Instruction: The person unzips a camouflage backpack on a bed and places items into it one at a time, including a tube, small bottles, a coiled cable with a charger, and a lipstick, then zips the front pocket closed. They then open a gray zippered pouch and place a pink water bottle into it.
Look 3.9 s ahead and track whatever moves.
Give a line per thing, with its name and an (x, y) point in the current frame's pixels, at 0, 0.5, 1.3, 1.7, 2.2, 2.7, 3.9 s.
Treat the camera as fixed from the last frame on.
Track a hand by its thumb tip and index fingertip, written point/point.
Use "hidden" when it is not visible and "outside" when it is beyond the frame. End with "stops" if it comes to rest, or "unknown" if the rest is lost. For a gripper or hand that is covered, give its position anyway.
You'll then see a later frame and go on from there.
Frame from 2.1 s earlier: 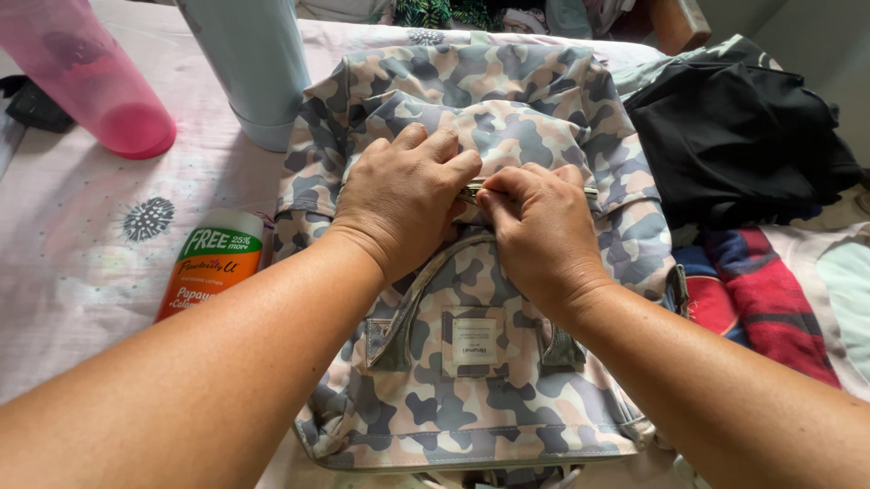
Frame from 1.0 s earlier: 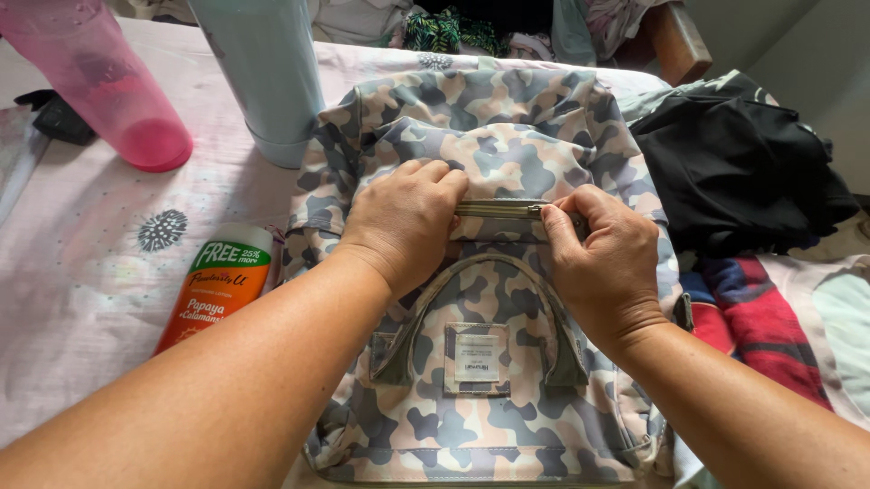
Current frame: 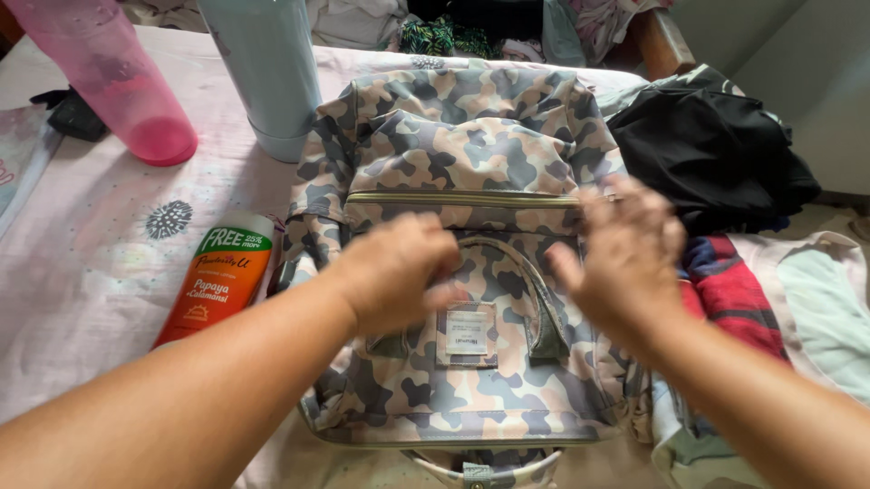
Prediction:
camouflage backpack: (466, 258) (466, 258) (466, 258) (466, 258) (466, 258) (456, 260) (422, 274)
left hand: (463, 299)/(444, 279) (449, 380)/(416, 351) (484, 314)/(464, 312) (446, 275)/(439, 273) (307, 271)/(304, 254) (293, 310)/(290, 283) (280, 318)/(266, 329)
right hand: (554, 254)/(589, 194) (512, 463)/(467, 392) (644, 271)/(640, 243) (592, 290)/(601, 236) (436, 312)/(424, 270) (366, 347)/(342, 295) (284, 362)/(260, 309)

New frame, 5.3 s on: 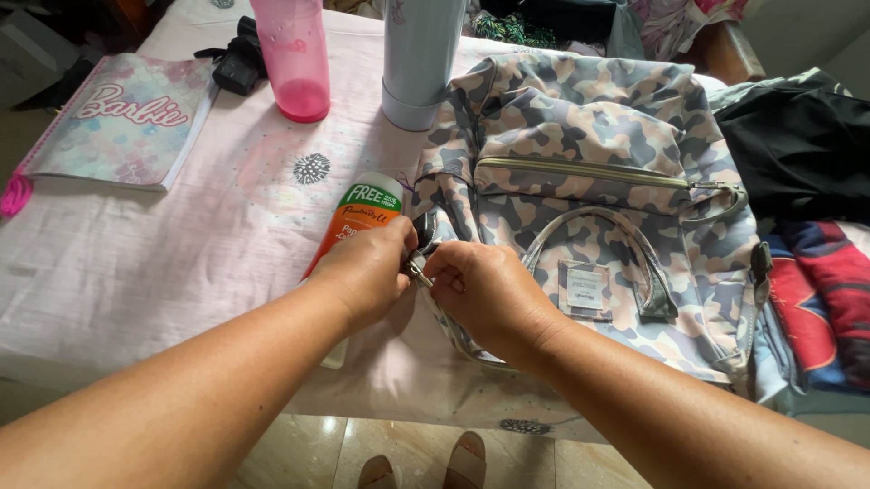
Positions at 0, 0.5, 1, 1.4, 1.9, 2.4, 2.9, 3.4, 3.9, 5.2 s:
left hand: (404, 281)/(404, 249) (397, 279)/(405, 248) (419, 265)/(421, 267) (433, 253)/(438, 269) (420, 257)/(419, 273) (418, 262)/(412, 269) (399, 259)/(394, 256) (418, 214)/(414, 226) (419, 168)/(425, 181) (404, 189)/(409, 197)
right hand: (436, 291)/(431, 280) (433, 291)/(430, 279) (424, 293)/(433, 285) (415, 289)/(447, 271) (421, 275)/(432, 281) (426, 276)/(428, 302) (420, 269)/(429, 281) (448, 228)/(437, 254) (447, 214)/(436, 230) (429, 247)/(436, 278)

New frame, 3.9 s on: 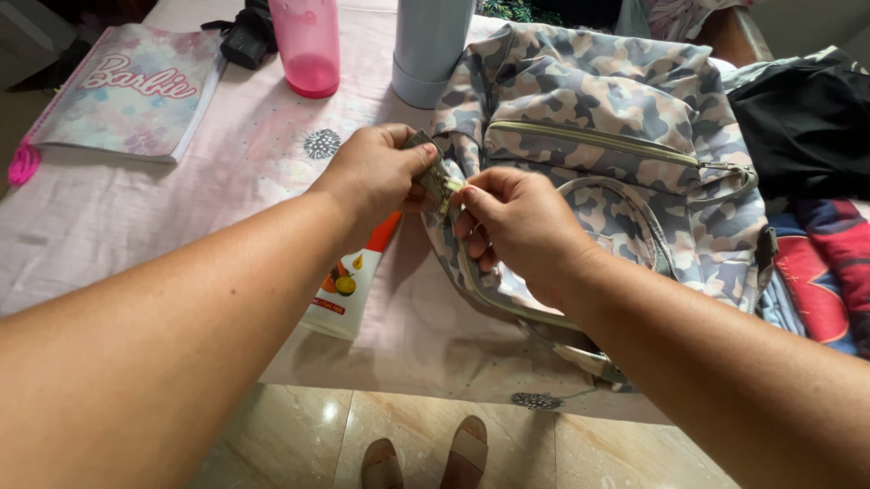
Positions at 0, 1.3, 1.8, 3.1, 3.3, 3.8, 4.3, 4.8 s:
camouflage backpack: (598, 190) (597, 187) (598, 194) (595, 194) (589, 193) (587, 199) (597, 200) (618, 211)
left hand: (438, 144)/(442, 159) (420, 166)/(423, 176) (403, 178)/(400, 194) (606, 368)/(588, 312) (587, 354)/(573, 332) (587, 350)/(579, 329) (615, 335)/(599, 319) (667, 170)/(631, 160)
right hand: (465, 192)/(453, 208) (445, 226)/(451, 257) (459, 287)/(459, 310) (624, 357)/(650, 377) (643, 367)/(665, 377) (755, 365)/(755, 374) (805, 267)/(825, 274) (816, 172)/(791, 169)

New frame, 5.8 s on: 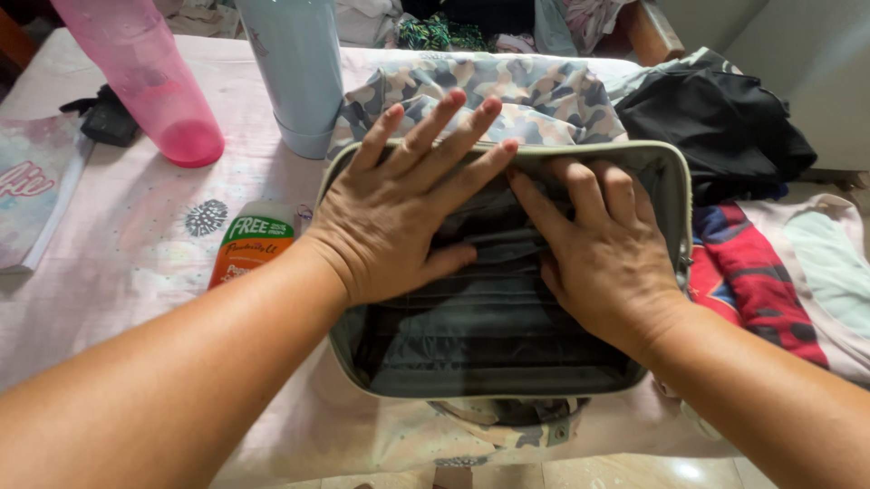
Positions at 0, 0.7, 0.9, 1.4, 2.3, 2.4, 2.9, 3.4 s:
camouflage backpack: (506, 231) (491, 227) (491, 222) (493, 224) stops
pink water bottle: (144, 68) (144, 68) (144, 68) (144, 68) (144, 68) (144, 68) (168, 71) (223, 52)
left hand: (473, 250)/(510, 142) (428, 232)/(488, 135) (429, 240)/(458, 139) (429, 248)/(412, 138) (366, 142)/(275, 71) (290, 92)/(169, 36) outside (257, 67)/outside
right hand: (550, 261)/(518, 175) (534, 245)/(504, 144) (526, 215)/(493, 156) (525, 208)/(494, 163) stops

